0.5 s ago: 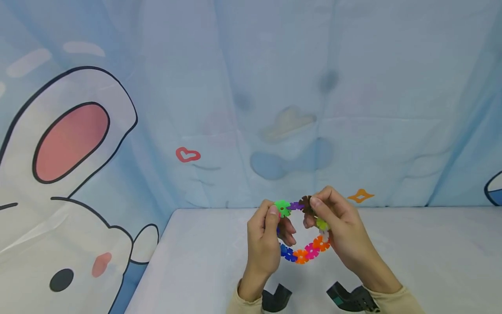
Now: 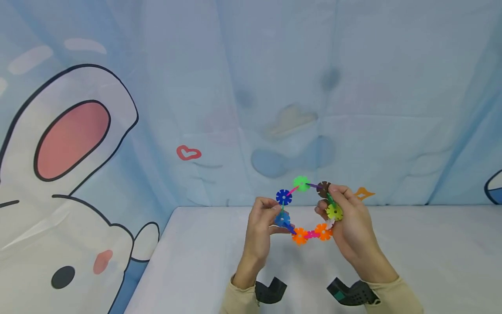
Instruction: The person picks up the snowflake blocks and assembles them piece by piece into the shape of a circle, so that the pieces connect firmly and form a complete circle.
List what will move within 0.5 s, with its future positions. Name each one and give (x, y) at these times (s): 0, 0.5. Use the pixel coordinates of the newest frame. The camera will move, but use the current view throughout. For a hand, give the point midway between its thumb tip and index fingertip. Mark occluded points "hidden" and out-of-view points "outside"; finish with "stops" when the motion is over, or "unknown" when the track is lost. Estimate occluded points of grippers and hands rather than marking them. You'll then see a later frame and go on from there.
left hand: (292, 204) (303, 218)
right hand: (339, 188) (339, 198)

